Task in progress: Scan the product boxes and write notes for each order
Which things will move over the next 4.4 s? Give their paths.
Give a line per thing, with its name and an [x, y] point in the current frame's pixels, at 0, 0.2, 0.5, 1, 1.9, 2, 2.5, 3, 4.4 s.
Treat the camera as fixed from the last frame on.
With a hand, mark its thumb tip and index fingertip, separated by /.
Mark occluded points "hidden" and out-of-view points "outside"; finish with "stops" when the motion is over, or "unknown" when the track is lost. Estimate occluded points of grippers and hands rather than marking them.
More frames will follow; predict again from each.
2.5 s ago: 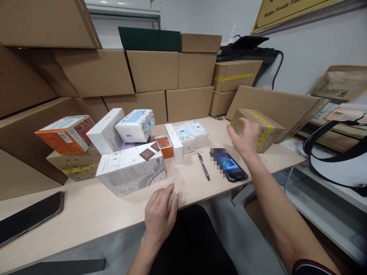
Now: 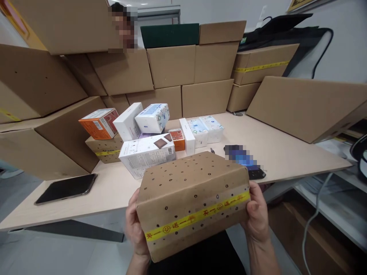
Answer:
dotted cardboard box with yellow tape: [194, 202] [192, 198] [188, 185] [188, 180] [184, 172] [183, 172] [182, 173] [184, 174] [186, 174]
black and clear pen: [213, 151] [213, 151] [213, 151] [213, 151] [245, 139] [228, 136] [217, 141] [210, 143] [218, 154]
right hand: [253, 202]/[239, 185] [239, 202]/[236, 185] [226, 200]/[225, 182] [229, 171]/[226, 168] [225, 138]/[220, 140] [208, 139]/[203, 141] [198, 144]/[198, 149] [194, 148]/[195, 154] [215, 164]/[221, 168]

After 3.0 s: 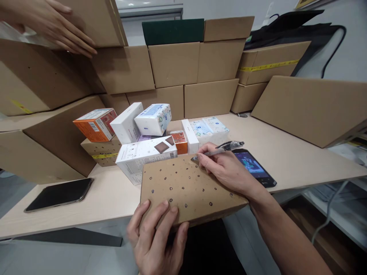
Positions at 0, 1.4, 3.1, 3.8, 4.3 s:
dotted cardboard box with yellow tape: [190, 191] [190, 189] [185, 193] [164, 193] [163, 193]
black and clear pen: [219, 150] [224, 160] hidden hidden hidden
black handheld scanner: [253, 167] [253, 167] hidden [219, 201] [219, 199]
left hand: [176, 215]/[175, 211] [176, 214]/[174, 210] [187, 219]/[188, 209] [192, 209]/[190, 181] [194, 205]/[192, 179]
right hand: [199, 155]/[200, 161] [221, 171]/[227, 175] unknown

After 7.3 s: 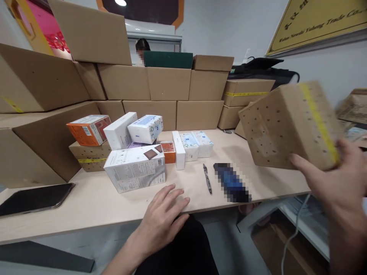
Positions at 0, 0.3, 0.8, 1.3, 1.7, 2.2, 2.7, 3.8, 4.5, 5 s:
white and blue floral tissue pack: [204, 144] [204, 144] [204, 144] [206, 145] [203, 162] [188, 177] [188, 178] [191, 176] [193, 183] [191, 183]
left hand: [182, 213]/[189, 199] [180, 199]/[185, 192] [183, 202]/[188, 194] [182, 203]/[188, 194] [168, 194]/[165, 178] [166, 194]/[165, 180] [168, 194]/[166, 186] [167, 191]/[168, 178] [165, 195]/[167, 180] [169, 202]/[171, 187]

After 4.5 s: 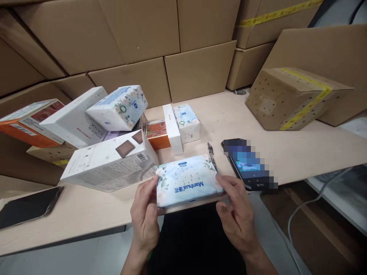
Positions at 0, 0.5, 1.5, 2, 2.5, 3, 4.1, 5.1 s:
black and clear pen: [212, 157] [212, 157] [212, 157] [211, 159] [341, 217] hidden hidden [205, 174]
black handheld scanner: [248, 164] [248, 164] [248, 164] [248, 164] [248, 164] [248, 164] [248, 164] [239, 162]
white and blue floral tissue pack: [188, 182] [185, 183] [189, 186] [156, 210] [195, 200] [193, 202] [193, 208] [172, 168]
left hand: [150, 203]/[155, 179] [157, 214]/[159, 192] [173, 209]/[156, 185] [163, 221]/[121, 222] [196, 210]/[170, 179] [195, 212]/[179, 181] [192, 211]/[179, 189] [177, 180]/[148, 149]
right hand: [218, 202]/[217, 178] [216, 201]/[213, 193] [219, 202]/[220, 205] [210, 166]/[216, 170] [300, 194]/[298, 191] unknown

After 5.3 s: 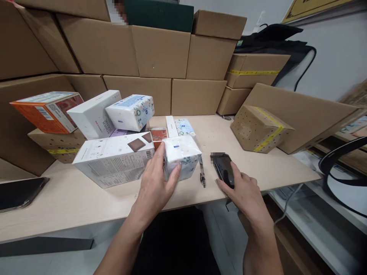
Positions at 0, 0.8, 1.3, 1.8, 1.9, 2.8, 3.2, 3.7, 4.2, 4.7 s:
black handheld scanner: [224, 170] [217, 184] [207, 183] [193, 173] [193, 172] [210, 170] [230, 172] [226, 173] [226, 177] [226, 177]
white and blue floral tissue pack: [182, 157] [175, 161] [175, 161] [175, 161] [175, 161] [175, 161] [175, 161] [181, 157] [175, 178] [241, 134]
left hand: [178, 165]/[165, 141] [198, 200]/[196, 172] [189, 198]/[187, 171] [176, 191]/[172, 162] [175, 189]/[172, 160] [171, 190]/[164, 164] [174, 178]/[169, 158] [174, 169]/[171, 154] [151, 178]/[152, 176] [174, 179]/[176, 170]
right hand: [221, 178]/[233, 164] [205, 199]/[236, 179] [196, 198]/[230, 175] [184, 190]/[217, 164] [184, 189]/[216, 164] [199, 187]/[233, 163] [222, 181]/[247, 163] [220, 178]/[236, 165] [185, 202]/[196, 161] [245, 146]/[258, 128]

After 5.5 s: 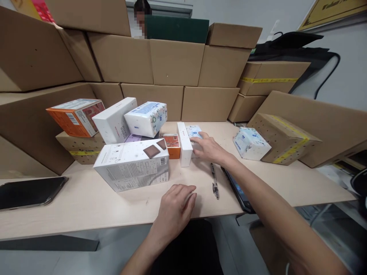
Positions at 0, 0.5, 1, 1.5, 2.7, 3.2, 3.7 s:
white and blue floral tissue pack: [195, 137] [201, 142] [200, 199] [205, 193] [196, 186] stops
left hand: [193, 196]/[197, 190] [192, 195]/[195, 190] [157, 199]/[156, 183] [172, 193]/[171, 178] [169, 201]/[165, 184] [173, 199]/[169, 180] [181, 196]/[180, 183]
right hand: [196, 150]/[189, 139] [211, 141]/[211, 134] [215, 200]/[206, 193] [216, 187]/[216, 171] [211, 201]/[212, 199] [227, 197]/[225, 195] [218, 190]/[214, 188]

